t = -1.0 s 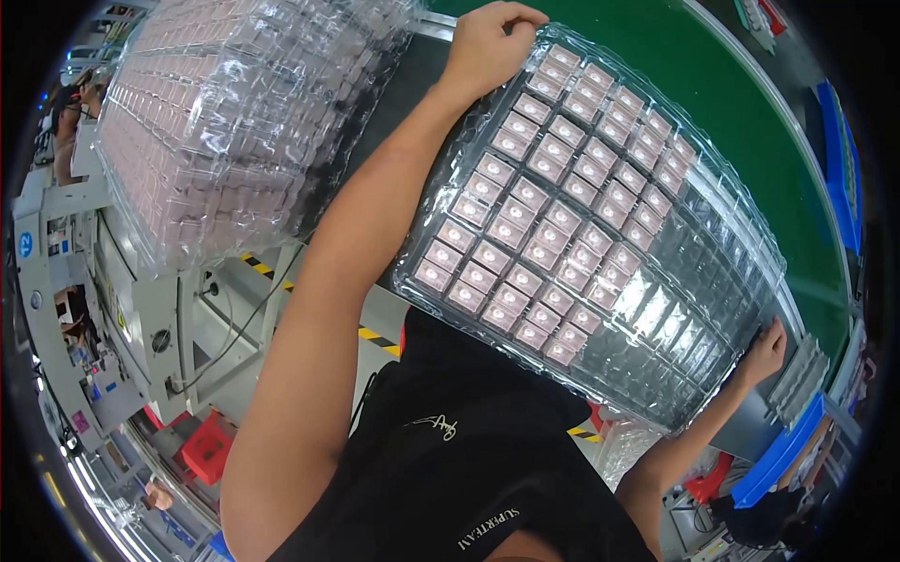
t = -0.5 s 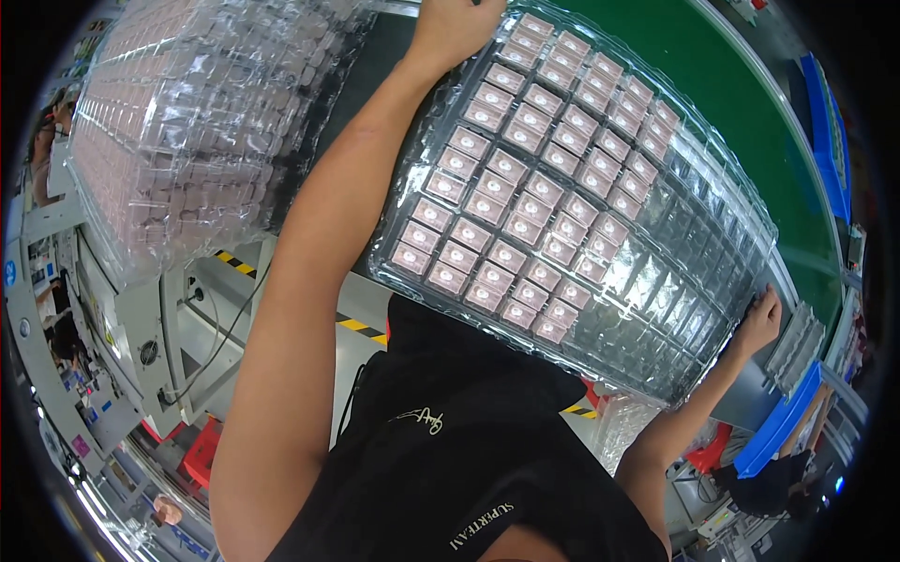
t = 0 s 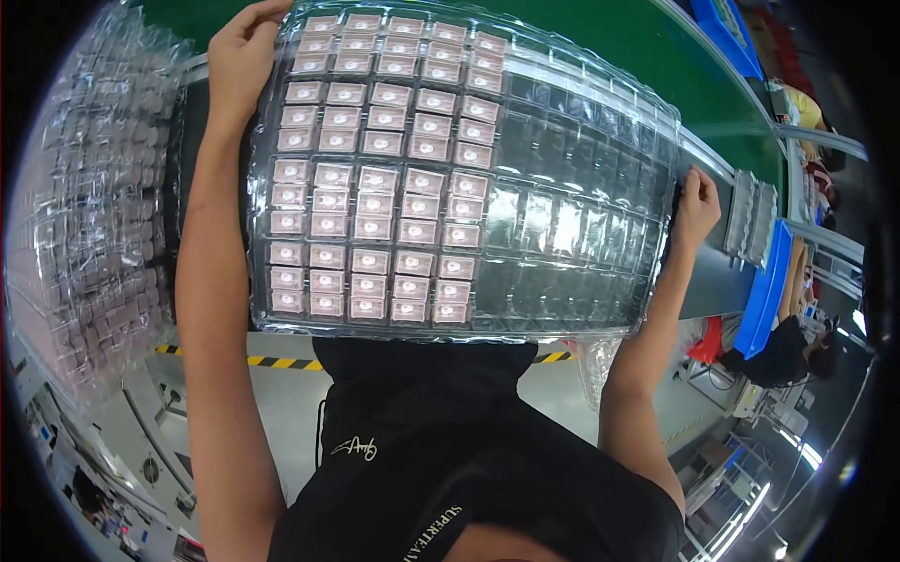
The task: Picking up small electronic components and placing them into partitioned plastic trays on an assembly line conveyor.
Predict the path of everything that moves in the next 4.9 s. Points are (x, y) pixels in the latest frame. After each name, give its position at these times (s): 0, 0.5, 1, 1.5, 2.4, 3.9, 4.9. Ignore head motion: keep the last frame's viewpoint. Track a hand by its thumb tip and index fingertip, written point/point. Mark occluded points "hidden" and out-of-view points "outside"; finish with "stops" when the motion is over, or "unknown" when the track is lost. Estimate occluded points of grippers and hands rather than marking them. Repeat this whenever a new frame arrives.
left hand: (267, 22)/(284, 1) (270, 18)/(283, 3) (285, 15)/(298, 5) (287, 11)/outside (281, 17)/(292, 4) (295, 11)/(303, 3) (290, 9)/outside

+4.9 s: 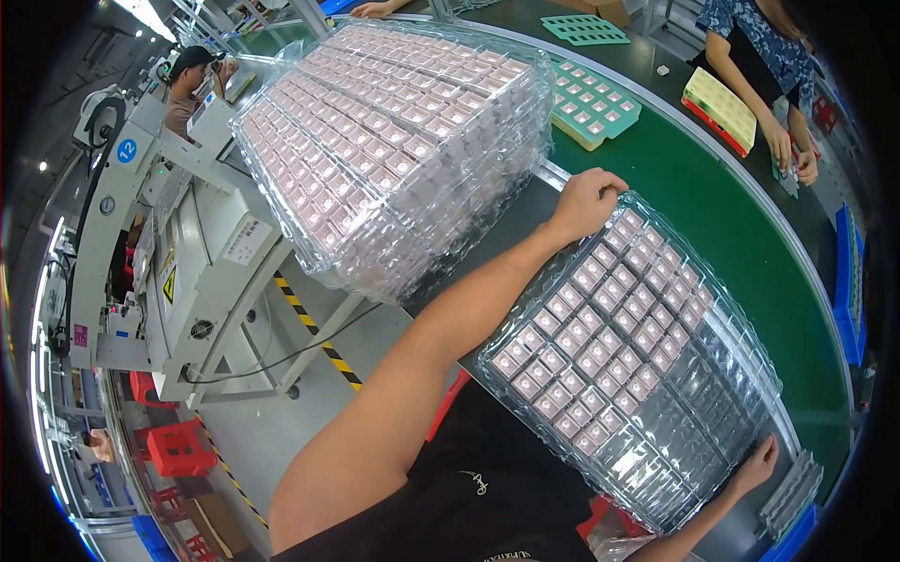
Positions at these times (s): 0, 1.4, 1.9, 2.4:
left hand: (612, 189)/(621, 187) (611, 189)/(620, 187) (599, 186)/(603, 184) (595, 173)/(603, 171)

